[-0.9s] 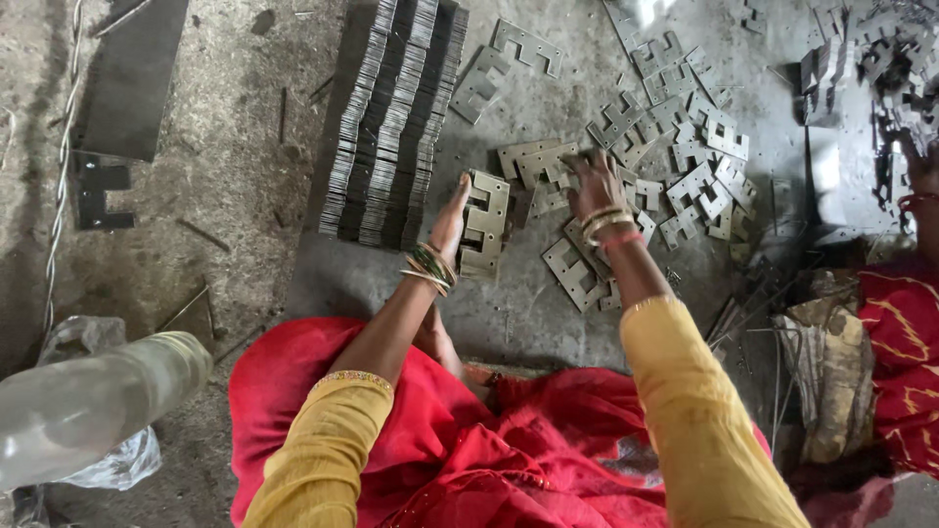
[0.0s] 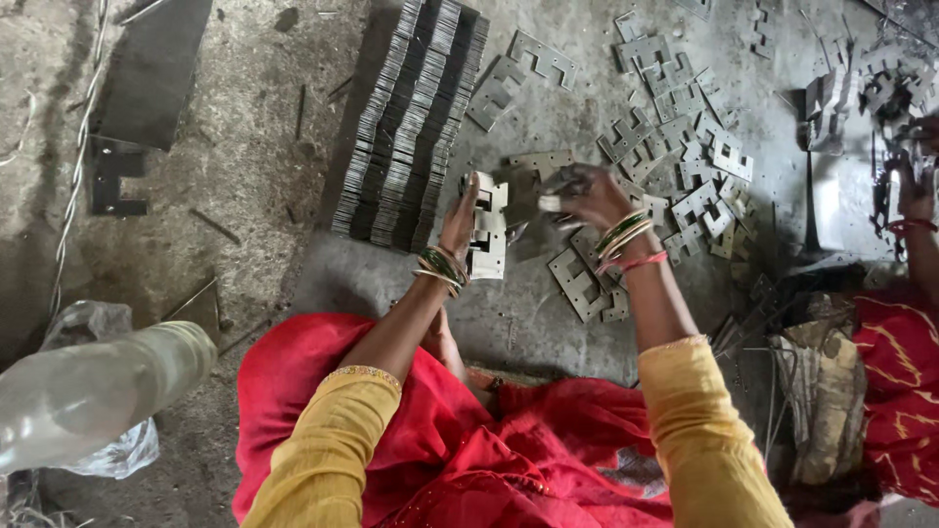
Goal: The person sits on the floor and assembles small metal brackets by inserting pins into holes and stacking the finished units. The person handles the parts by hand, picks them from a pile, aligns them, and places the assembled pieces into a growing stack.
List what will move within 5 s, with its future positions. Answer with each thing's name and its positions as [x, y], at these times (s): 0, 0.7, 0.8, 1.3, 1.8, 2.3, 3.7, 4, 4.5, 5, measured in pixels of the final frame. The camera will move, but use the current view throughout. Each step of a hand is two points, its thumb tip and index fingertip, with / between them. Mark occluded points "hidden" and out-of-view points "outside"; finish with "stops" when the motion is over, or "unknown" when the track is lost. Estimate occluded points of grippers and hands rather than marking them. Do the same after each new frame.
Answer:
olive-grey E-shaped metal plate: [540, 166] [540, 166] [540, 166] [540, 166] [529, 172] [525, 211] hidden hidden hidden hidden
dark E-shaped metal plate: hidden [525, 207] [525, 207] [525, 207] [525, 207] hidden [537, 221] [543, 233] [539, 210] hidden
left hand: [472, 179]/[473, 185] [492, 197]/[494, 197] [493, 195]/[498, 196] [487, 186]/[490, 189] [481, 199]/[481, 189] [461, 180]/[481, 195] [464, 191]/[470, 179] [471, 197]/[477, 187] [449, 218]/[478, 200] [445, 207]/[468, 189]
right hand: [555, 202]/[555, 184] [491, 253]/[493, 233] [495, 250]/[501, 232] [559, 236]/[564, 226] [547, 184]/[532, 156] [532, 176]/[517, 171] [556, 238]/[538, 206] [562, 235]/[548, 211] [560, 230]/[549, 198] [629, 245]/[653, 246]

